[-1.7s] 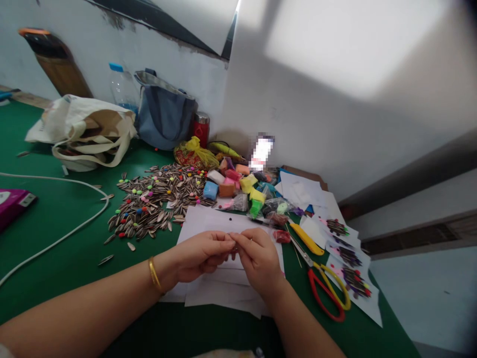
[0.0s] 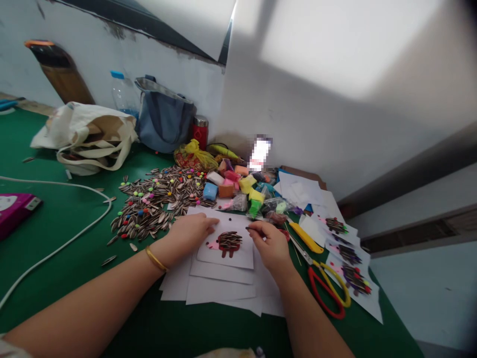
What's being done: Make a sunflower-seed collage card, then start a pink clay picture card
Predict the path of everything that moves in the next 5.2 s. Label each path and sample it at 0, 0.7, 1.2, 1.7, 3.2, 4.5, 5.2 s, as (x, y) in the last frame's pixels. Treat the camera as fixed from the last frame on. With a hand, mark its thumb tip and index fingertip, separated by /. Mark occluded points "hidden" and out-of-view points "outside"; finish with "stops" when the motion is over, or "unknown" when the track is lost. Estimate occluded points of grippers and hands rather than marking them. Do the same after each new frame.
striped sunflower seed: (248, 229) (250, 226) (257, 222) (257, 222) (258, 221) (233, 235) (243, 234)
left hand: (212, 228)/(218, 222) (212, 229)/(220, 223) (211, 230)/(219, 224) (210, 229)/(217, 224) (215, 231)/(221, 227) (232, 241)/(231, 249) (223, 227)/(226, 225)
right hand: (251, 230)/(247, 228) (255, 228)/(250, 226) (260, 223)/(261, 221) (260, 223)/(261, 221) (261, 223)/(261, 220) (236, 240)/(235, 238) (249, 235)/(246, 237)

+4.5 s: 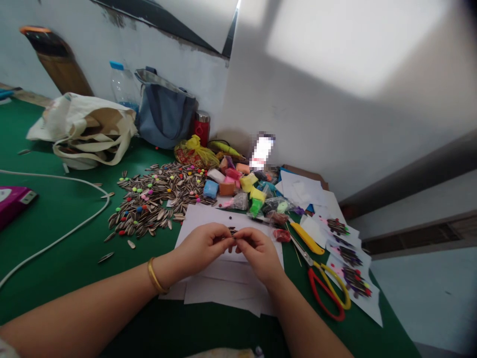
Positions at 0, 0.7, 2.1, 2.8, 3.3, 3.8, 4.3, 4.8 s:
striped sunflower seed: (233, 235) (244, 234) (237, 240) hidden hidden hidden hidden hidden
left hand: (233, 241)/(231, 248) (223, 226)/(226, 224) (211, 230)/(216, 226) stops
right hand: (237, 240)/(235, 238) (250, 235)/(247, 236) (242, 243)/(238, 247) (242, 242)/(239, 239) (242, 241)/(240, 240) (243, 237)/(238, 238) (242, 237)/(236, 239) (241, 241)/(238, 242)

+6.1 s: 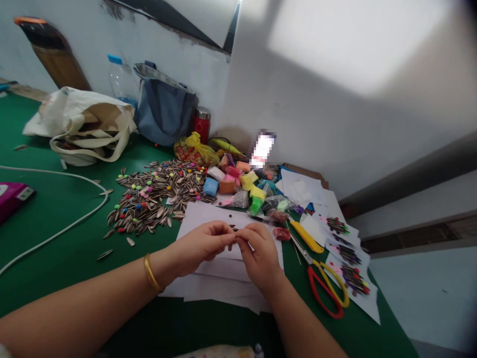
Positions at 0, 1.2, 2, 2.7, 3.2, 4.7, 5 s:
striped sunflower seed: (236, 234) (245, 236) (239, 237) (238, 237) (239, 237) hidden hidden
left hand: (238, 235)/(233, 239) (213, 223)/(217, 220) (211, 227)/(216, 223) (212, 227)/(216, 223) (211, 227)/(216, 224) (220, 211)/(239, 224) (237, 233)/(241, 239)
right hand: (241, 238)/(233, 238) (252, 237)/(250, 239) (244, 238)/(243, 240) (243, 238)/(242, 241) (243, 238)/(242, 240) (231, 243)/(223, 236) (238, 240)/(232, 239)

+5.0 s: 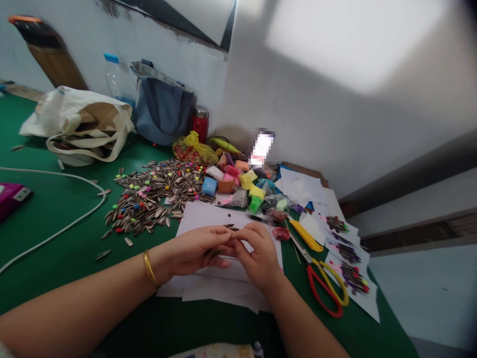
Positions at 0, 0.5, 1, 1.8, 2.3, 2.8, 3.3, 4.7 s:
striped sunflower seed: (228, 242) (239, 237) (236, 242) hidden hidden hidden hidden hidden
left hand: (235, 233)/(240, 239) (230, 231)/(230, 239) (213, 219)/(214, 221) (211, 223)/(214, 224) (211, 223)/(214, 224) (214, 218)/(217, 218) (197, 189)/(208, 193) (236, 199)/(231, 201)
right hand: (236, 240)/(231, 239) (243, 238)/(240, 238) (243, 243)/(240, 246) (239, 241)/(236, 244) (237, 240)/(237, 245) (242, 238)/(240, 235) (248, 230)/(243, 228) (275, 219)/(267, 213)

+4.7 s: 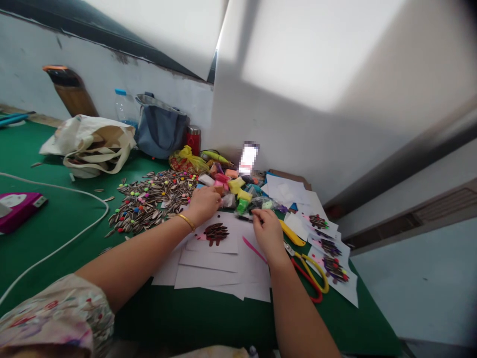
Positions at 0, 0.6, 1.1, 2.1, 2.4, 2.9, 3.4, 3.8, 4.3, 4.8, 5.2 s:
green clay packet: (243, 202) (243, 202) (243, 202) (243, 202) (241, 202) (230, 216) (227, 222) stops
left hand: (223, 201)/(220, 204) (209, 205)/(207, 207) (207, 209)/(207, 207) (211, 219)/(211, 222) (210, 218)/(209, 221) (217, 216)/(218, 211) (220, 221)/(218, 212) (217, 222)/(223, 219) (217, 223)/(219, 226) (218, 223)/(221, 222) (217, 220)/(223, 219)
right hand: (256, 216)/(250, 212) (279, 211)/(274, 208) (265, 234)/(263, 229) (261, 215)/(255, 213) (244, 209)/(236, 204) (231, 220)/(227, 209) (222, 228)/(223, 219) (225, 225)/(222, 221) (223, 228)/(219, 228) (221, 228)/(220, 225) (224, 227)/(222, 224)

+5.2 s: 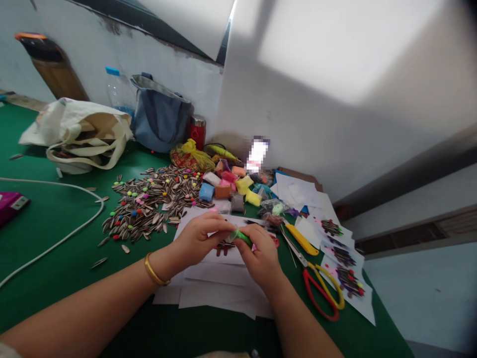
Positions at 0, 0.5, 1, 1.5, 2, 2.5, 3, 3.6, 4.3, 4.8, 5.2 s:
green clay packet: (241, 237) (238, 237) (237, 236) (239, 238) (243, 236) (239, 234) (243, 235) (238, 229) (247, 229) (249, 213) hidden
left hand: (229, 232)/(236, 230) (228, 234)/(233, 230) (225, 222)/(220, 232) (231, 234)/(233, 236) (226, 234)/(242, 230) (225, 230)/(231, 233) (229, 240)/(238, 244) (233, 233)/(231, 229) (232, 231)/(232, 224) (227, 220)/(221, 225) (232, 227)/(230, 223)
right hand: (237, 240)/(234, 235) (237, 240)/(232, 239) (235, 240)/(232, 237) (234, 241)/(230, 240) (241, 235)/(236, 229) (238, 238)/(234, 233) (237, 240)/(233, 226) (236, 241)/(237, 214) (245, 229)/(250, 212) (252, 222)/(249, 207) (240, 233)/(235, 217)

